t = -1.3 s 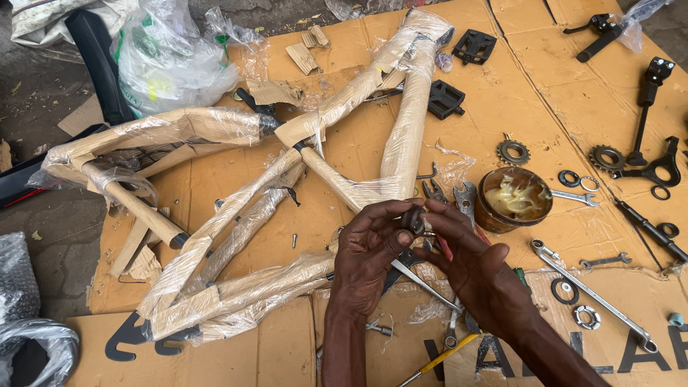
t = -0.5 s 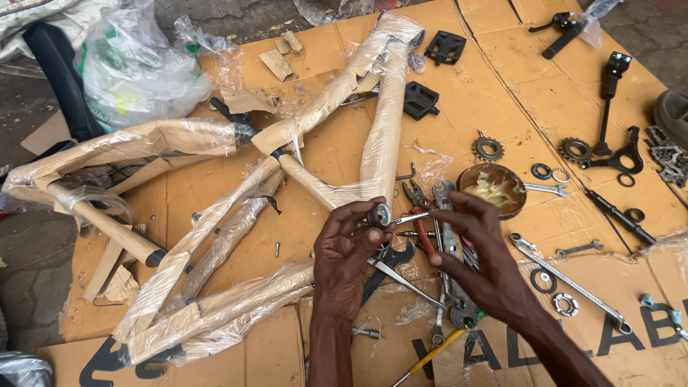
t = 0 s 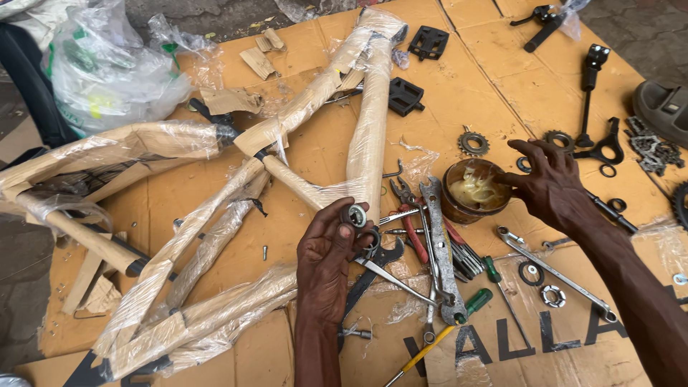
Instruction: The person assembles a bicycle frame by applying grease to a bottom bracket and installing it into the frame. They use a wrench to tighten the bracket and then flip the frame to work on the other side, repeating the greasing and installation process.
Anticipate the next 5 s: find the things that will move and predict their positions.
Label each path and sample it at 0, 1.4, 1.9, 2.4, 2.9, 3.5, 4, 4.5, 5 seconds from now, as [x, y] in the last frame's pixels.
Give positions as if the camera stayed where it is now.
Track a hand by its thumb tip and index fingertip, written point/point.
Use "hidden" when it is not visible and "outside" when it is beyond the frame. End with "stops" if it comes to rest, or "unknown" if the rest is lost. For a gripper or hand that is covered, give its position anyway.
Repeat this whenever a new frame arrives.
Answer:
small round metal bottom bracket cup: [354, 216] [368, 233] [372, 232] [342, 222] [344, 221] [360, 227] [373, 231] [350, 224] [352, 223]
brown grease tub: [475, 190] [465, 159] stops
black metal bracket plate with two arms: [605, 149] [605, 149] [605, 149] [605, 149] [605, 149] [605, 149] [605, 149] [605, 149] [592, 143]
left hand: [353, 226]/[351, 202] [365, 241]/[369, 216] [364, 244]/[361, 219] [337, 227]/[334, 207] [337, 226]/[338, 207] [351, 230]/[358, 215] [374, 236]/[365, 215] [351, 225]/[349, 216] [352, 218]/[350, 214]
right hand: [515, 196]/[496, 181] [393, 275]/[382, 240] [389, 282]/[376, 240] [453, 204]/[460, 172] [454, 195]/[460, 171] [390, 267]/[370, 234] [397, 255]/[390, 210] [439, 239]/[438, 211] [577, 168]/[573, 151]

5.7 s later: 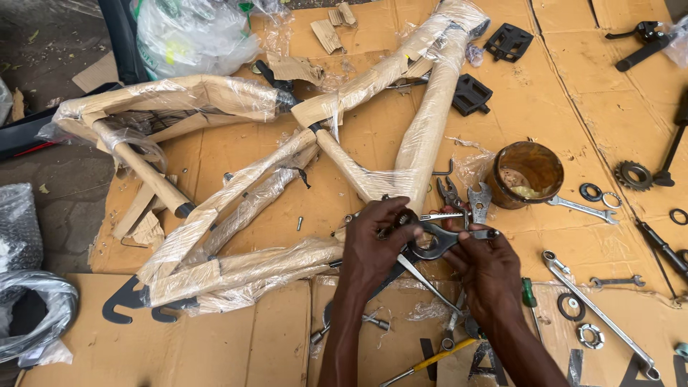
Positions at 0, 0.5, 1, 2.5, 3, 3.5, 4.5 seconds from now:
small round metal bottom bracket cup: [405, 219] [404, 227] [395, 225] stops
black metal bracket plate with two arms: [430, 239] [392, 225] [379, 219] [374, 224] stops
left hand: [415, 229]/[404, 202] [406, 238]/[400, 200] [383, 196]/[378, 178] [386, 184]/[378, 178] stops
right hand: [472, 236]/[477, 227] [420, 238]/[422, 218] [397, 238]/[402, 222] [407, 242]/[393, 225] [399, 239]/[396, 220] [405, 240]/[394, 221] [399, 237]/[391, 216]

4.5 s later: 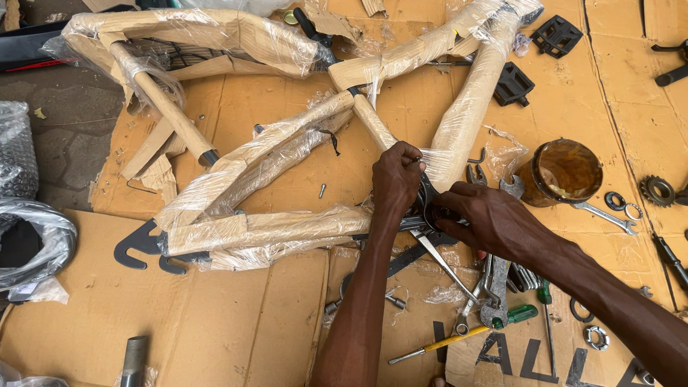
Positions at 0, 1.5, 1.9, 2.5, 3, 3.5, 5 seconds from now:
black metal bracket plate with two arms: [427, 204] [429, 203] [429, 206] [428, 207] [429, 207] [428, 207] [438, 215]
large black double open-ended wrench: [398, 263] [398, 263] [398, 263] [398, 263] [398, 263] [398, 263] [408, 281]
right hand: [441, 224]/[433, 201] [442, 227]/[438, 210] [437, 226]/[446, 213] [436, 231]/[445, 211] [445, 232]/[435, 212] [436, 227]/[441, 212] [407, 289]/[399, 277]

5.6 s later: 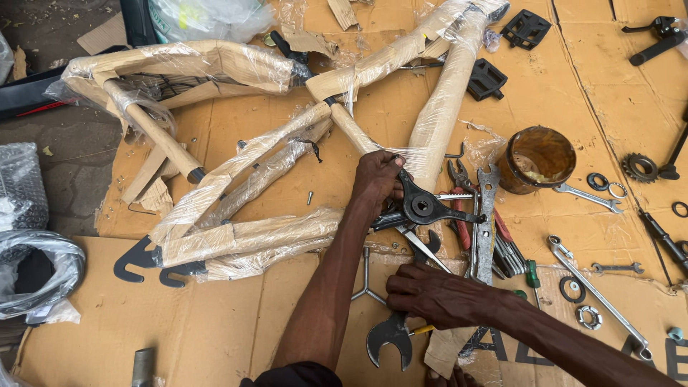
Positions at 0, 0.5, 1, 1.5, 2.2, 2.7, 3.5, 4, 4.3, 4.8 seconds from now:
large black double open-ended wrench: [405, 299] [486, 277] [439, 291] [472, 276] [517, 223] [475, 155] [496, 263] [437, 285] [441, 283] [498, 170]
right hand: [409, 319]/[399, 305] [483, 235]/[468, 236] [433, 251]/[431, 256] [445, 244]/[447, 247] [464, 210]/[475, 226] [445, 178]/[454, 184] [465, 224]/[470, 241] [427, 238]/[425, 252] [429, 241]/[428, 251] [455, 187]/[463, 192]

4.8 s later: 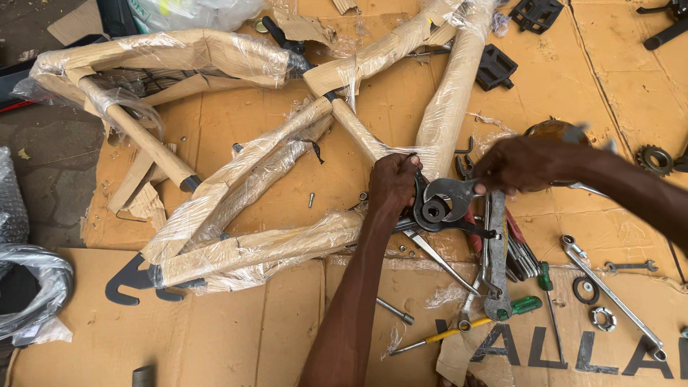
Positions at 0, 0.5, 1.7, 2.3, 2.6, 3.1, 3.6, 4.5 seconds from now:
black metal bracket plate with two arms: [431, 213] [431, 212] [427, 212] [426, 213] [428, 214] [430, 213] [428, 210] [417, 178]
large black double open-ended wrench: [518, 174] [482, 142] [502, 294] [500, 285] [525, 207] [436, 122] [525, 277] [392, 195]
right hand: [469, 192]/[477, 196] [448, 181]/[464, 175] [462, 248]/[464, 267] [455, 241]/[456, 259] [464, 213]/[474, 220] [439, 183]/[430, 178] [467, 236]/[474, 256] [440, 206]/[436, 209]

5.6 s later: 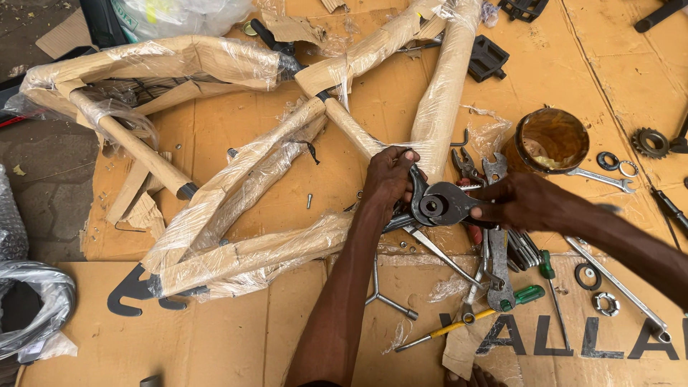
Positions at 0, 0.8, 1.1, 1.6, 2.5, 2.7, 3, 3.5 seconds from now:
black metal bracket plate with two arms: [429, 206] [432, 206] [436, 206] [436, 206] [425, 182] [428, 202] [430, 204] [431, 209]
large black double open-ended wrench: [521, 210] [503, 266] [414, 299] [424, 293] [411, 182] [521, 216] [543, 227] [516, 180]
right hand: [473, 214]/[477, 214] [470, 225]/[473, 238] [431, 253]/[418, 258] [430, 246]/[424, 253] [456, 219]/[444, 215] [481, 228]/[482, 234] [492, 217]/[493, 230] [473, 193]/[479, 204]

